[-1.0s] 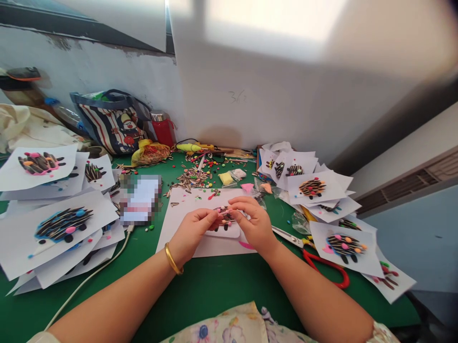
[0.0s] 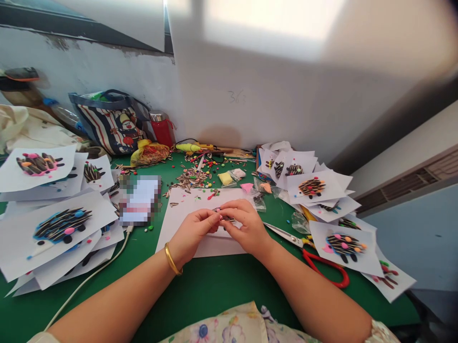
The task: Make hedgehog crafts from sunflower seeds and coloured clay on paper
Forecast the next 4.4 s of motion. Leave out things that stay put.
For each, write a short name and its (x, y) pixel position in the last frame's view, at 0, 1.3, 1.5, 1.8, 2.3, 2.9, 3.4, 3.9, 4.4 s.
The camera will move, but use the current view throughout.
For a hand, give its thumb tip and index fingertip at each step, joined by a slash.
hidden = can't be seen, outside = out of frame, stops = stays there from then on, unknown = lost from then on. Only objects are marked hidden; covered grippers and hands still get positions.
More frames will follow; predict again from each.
right hand: (223, 220)/(217, 216) (232, 211)/(225, 210) (223, 219)/(216, 214) (222, 221)/(218, 219) (233, 211)/(225, 209) (228, 215)/(222, 215) (224, 220)/(216, 212) (220, 226)/(223, 225) (257, 205)/(251, 223)

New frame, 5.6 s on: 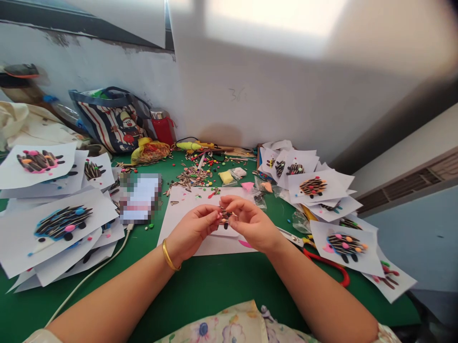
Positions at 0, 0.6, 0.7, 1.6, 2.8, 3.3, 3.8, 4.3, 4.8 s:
left hand: (221, 212)/(222, 211) (222, 213)/(224, 213) (223, 214)/(226, 212) (225, 218)/(226, 218) (227, 220)/(221, 229) (206, 202)/(234, 213) (206, 203)/(239, 217) (210, 205)/(239, 216) (220, 214)/(225, 217)
right hand: (229, 223)/(228, 213) (233, 213)/(228, 213) (232, 217)/(226, 216) (232, 216)/(223, 213) (221, 226)/(217, 222) (225, 219)/(214, 211) (228, 215)/(219, 207) (228, 216)/(219, 210) (227, 220)/(214, 211)

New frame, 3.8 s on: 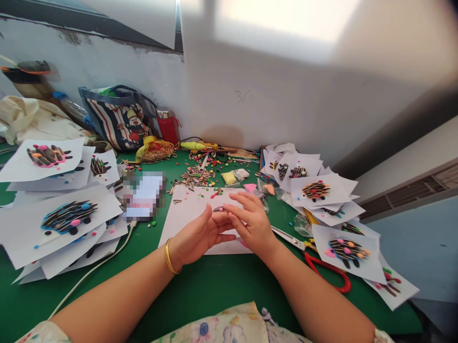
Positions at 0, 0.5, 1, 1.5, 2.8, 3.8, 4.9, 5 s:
left hand: (210, 202)/(242, 217) (215, 205)/(242, 216) (224, 214)/(228, 217) (224, 213)/(224, 218) (224, 212)/(227, 215) (226, 214)/(224, 226) (229, 217)/(228, 221) (228, 217)/(228, 220)
right hand: (232, 215)/(223, 207) (231, 216)/(222, 209) (230, 220)/(218, 210) (235, 222)/(218, 212) stops

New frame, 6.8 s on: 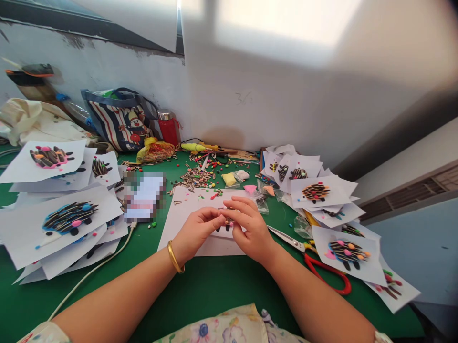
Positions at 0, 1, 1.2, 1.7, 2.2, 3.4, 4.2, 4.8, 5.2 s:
small piece of pink clay: hidden hidden hidden (224, 219) (235, 207) (231, 213) (222, 217) stops
left hand: (227, 216)/(227, 219) (227, 217)/(228, 220) (227, 216)/(228, 222) (226, 216)/(229, 225) (212, 200)/(213, 206) (219, 224)/(216, 217) (219, 221)/(216, 222) stops
right hand: (238, 223)/(220, 213) (232, 221)/(220, 216) (229, 223)/(219, 216) (226, 223)/(221, 220) (238, 209)/(236, 207) (235, 217)/(232, 218) (227, 218)/(225, 219) stops

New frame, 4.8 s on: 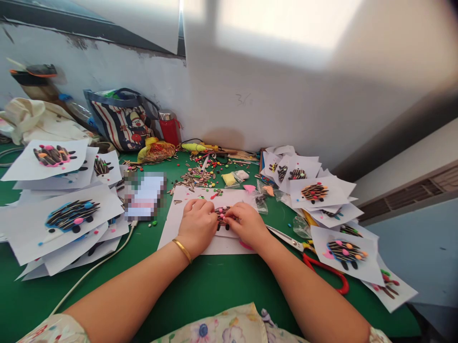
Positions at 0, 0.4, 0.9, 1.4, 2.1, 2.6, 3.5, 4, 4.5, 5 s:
left hand: (217, 217)/(216, 222) (217, 217)/(216, 221) (217, 218)/(217, 222) (217, 218)/(219, 220) (216, 218)/(216, 221) (216, 219)/(216, 219) (215, 218)/(216, 220) (211, 217)/(211, 215) (216, 220)/(211, 216) (207, 202)/(207, 206)
right hand: (226, 218)/(224, 219) (225, 219)/(223, 220) (224, 219)/(222, 219) (224, 219)/(222, 220) (224, 219)/(222, 220) (223, 220)/(222, 219) (221, 219)/(222, 220) (242, 201)/(243, 208) (247, 200)/(245, 204) (251, 206)/(247, 208)

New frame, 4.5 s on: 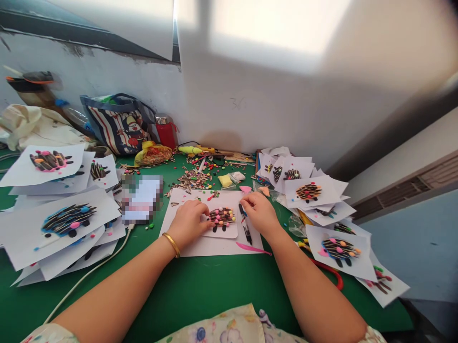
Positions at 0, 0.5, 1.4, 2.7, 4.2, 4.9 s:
white clay in clear bag: (238, 177) (238, 177) (238, 177) (238, 177) (220, 212) (217, 212)
pink clay in clear bag: (245, 189) (245, 189) (245, 188) hidden (260, 191) (260, 191)
left hand: (213, 221)/(207, 217) (203, 204)/(204, 208) (202, 203)/(203, 207) (198, 197)/(202, 200) (218, 216)/(214, 221) (220, 223)/(214, 232)
right hand: (243, 201)/(241, 205) (247, 207)/(244, 209) (255, 199)/(252, 192) (249, 189)/(247, 184) (220, 227)/(219, 203) (220, 227)/(222, 234)

